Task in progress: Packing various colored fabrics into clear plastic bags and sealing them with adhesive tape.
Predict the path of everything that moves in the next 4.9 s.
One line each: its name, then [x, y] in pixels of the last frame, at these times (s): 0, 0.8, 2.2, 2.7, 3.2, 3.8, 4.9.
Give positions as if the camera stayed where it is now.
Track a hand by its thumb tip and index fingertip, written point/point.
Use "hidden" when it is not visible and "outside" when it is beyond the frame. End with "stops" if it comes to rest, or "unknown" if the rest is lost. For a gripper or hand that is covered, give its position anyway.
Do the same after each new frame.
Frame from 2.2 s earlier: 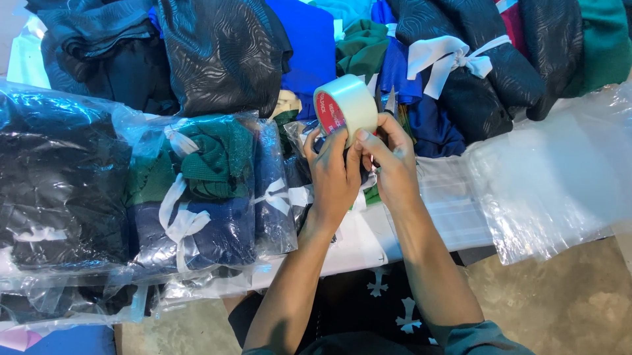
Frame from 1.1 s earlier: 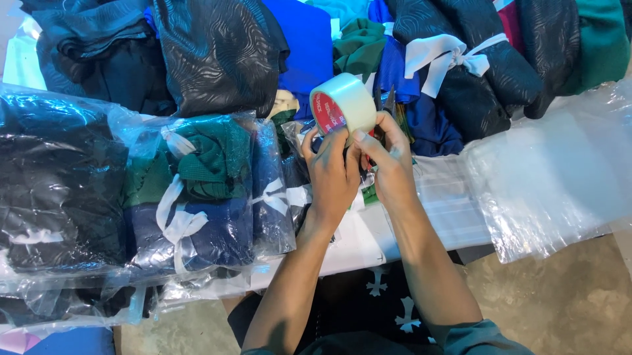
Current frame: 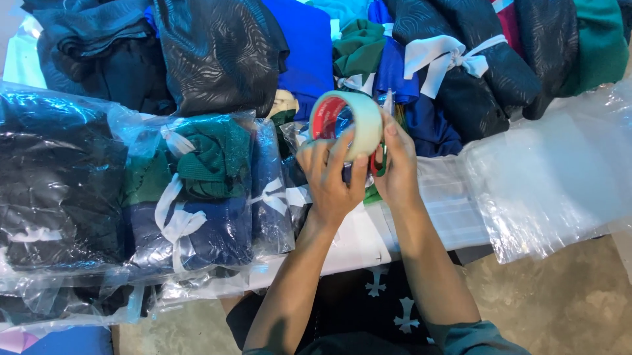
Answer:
roll of clear tape with red core: [346, 124] [322, 126] [330, 122] [329, 122] [329, 121] [324, 121] [323, 120]
left hand: [367, 155]/[356, 128] [356, 161]/[272, 125] [364, 145]/[289, 116] [364, 140]/[293, 111] [363, 141]/[293, 114] [346, 149]/[287, 114] [348, 143]/[282, 114]
right hand: [388, 124]/[369, 104] [371, 137]/[363, 131] [370, 136]/[362, 138] [367, 134]/[359, 129] [367, 132]/[358, 134] [361, 133]/[356, 140] [360, 135]/[351, 140]

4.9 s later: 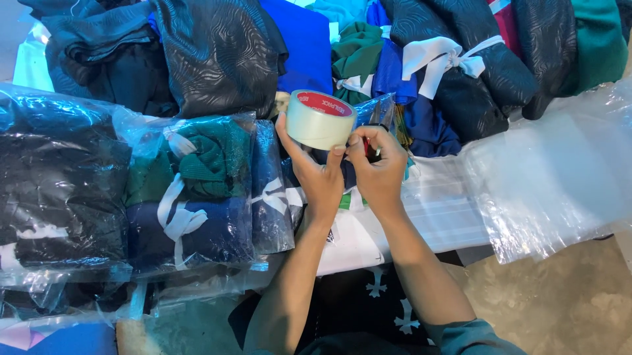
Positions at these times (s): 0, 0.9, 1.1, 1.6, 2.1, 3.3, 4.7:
left hand: [345, 141]/[281, 113] [360, 144]/[295, 114] [353, 143]/[292, 115] [344, 141]/[287, 115] [354, 142]/[293, 114] [352, 140]/[287, 115] [344, 151]/[285, 110]
right hand: [358, 134]/[349, 139] [363, 124]/[358, 124] [363, 125]/[356, 128] [373, 124]/[358, 124] [368, 124]/[356, 126] [360, 125]/[351, 126] [362, 129]/[350, 150]

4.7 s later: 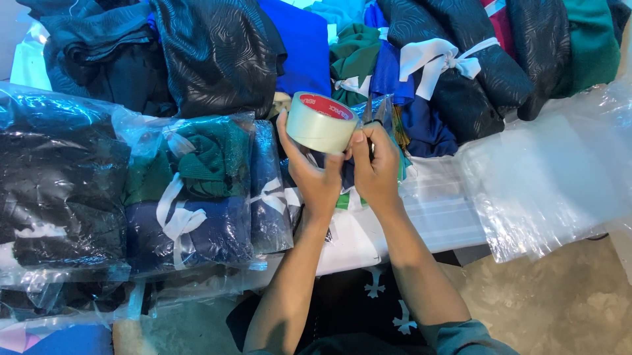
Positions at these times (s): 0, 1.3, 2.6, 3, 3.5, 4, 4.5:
roll of clear tape with red core: [321, 122] [316, 126] [333, 139] [348, 149] [342, 140] [349, 151] [348, 153]
red and green thread snips: [370, 133] [369, 135] [380, 129] [382, 139] [379, 134] [383, 116] [393, 127]
left hand: [344, 151]/[286, 110] [316, 150]/[297, 147] [348, 165]/[354, 133] [377, 168]/[336, 122] [353, 151]/[314, 105] [362, 159]/[335, 120] [353, 159]/[350, 133]
right hand: [362, 130]/[350, 151] [362, 129]/[354, 153] [367, 134]/[388, 92] [385, 132]/[381, 91] [414, 119]/[371, 88] [376, 128]/[359, 101] [410, 121]/[391, 102]

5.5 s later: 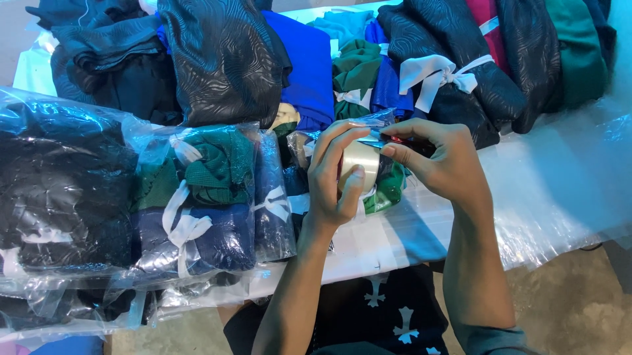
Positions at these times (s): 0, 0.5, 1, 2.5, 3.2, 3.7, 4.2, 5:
roll of clear tape with red core: [357, 166] [359, 165] [361, 166] [362, 157] [469, 181] [453, 183] stops
red and green thread snips: [403, 142] [408, 142] [411, 140] [393, 127] [438, 163] [460, 181] stops
small piece of clear tape: hidden hidden hidden [331, 107] [444, 119] [428, 129] [413, 137] [325, 137]
left hand: [361, 169]/[372, 130] [362, 170]/[374, 130] [364, 169]/[377, 131] [363, 158]/[335, 115] [459, 169]/[447, 120] [454, 185]/[435, 132] [425, 164]/[420, 137] [313, 142]/[331, 143]
right hand: [386, 145]/[382, 129] [385, 141]/[380, 134] [383, 140]/[382, 137] [387, 149]/[378, 119] [456, 186]/[481, 148] [441, 196]/[464, 155] [440, 160]/[452, 131] [341, 140]/[334, 143]

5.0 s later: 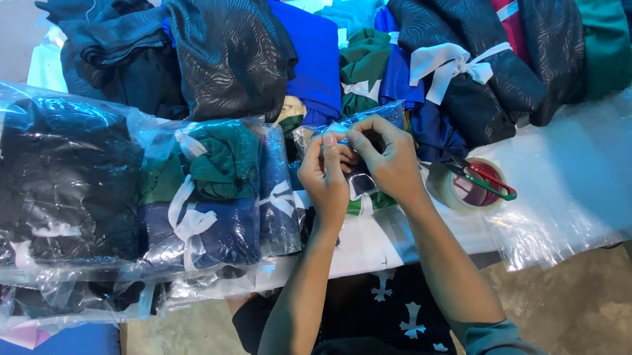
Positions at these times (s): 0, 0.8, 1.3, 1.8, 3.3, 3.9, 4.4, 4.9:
small piece of clear tape: [340, 132] [359, 124] [353, 124] [354, 129] [390, 102] [403, 99] [429, 96] [405, 103]
left hand: [328, 137]/[346, 139] [353, 130]/[359, 135] [361, 130]/[351, 129] [352, 145]/[364, 161] [363, 142]/[286, 121] [376, 158]/[291, 118] [385, 149]/[297, 114] [323, 138]/[307, 112]
right hand: [356, 135]/[349, 139] [371, 117]/[367, 122] [356, 139]/[348, 127] [377, 132]/[354, 121] [384, 144]/[395, 112] [394, 142]/[409, 109] [398, 151]/[431, 104] [341, 195]/[408, 113]

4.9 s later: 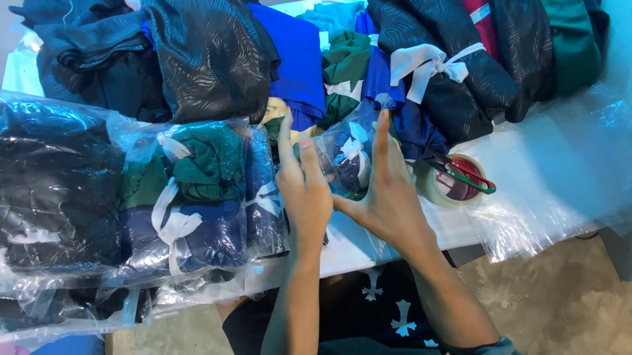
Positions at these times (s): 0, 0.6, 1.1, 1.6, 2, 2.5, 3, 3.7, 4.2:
clear bag of navy and bright green fabric: [349, 160] [373, 157] [349, 148] [351, 143] [355, 145] [351, 142] [353, 143] [354, 137] [355, 137]
small piece of clear tape: [384, 102] [419, 74] [408, 84] [398, 91] [360, 143] [366, 142] [370, 137] [366, 164] [362, 172]
left hand: [304, 137]/[288, 112] [329, 148]/[315, 133] [334, 140]/[283, 136] [341, 144]/[328, 119] [349, 149]/[336, 132] [354, 160]/[359, 138] [364, 195]/[359, 137] [356, 185]/[360, 134] [358, 186]/[365, 142]
right hand: [326, 194]/[387, 111] [387, 164]/[425, 79] [382, 149]/[406, 98] [379, 146]/[399, 93] [369, 144]/[370, 136] [372, 140]/[371, 120] [377, 133]/[382, 103] [371, 163]/[371, 158] [371, 169]/[370, 164]

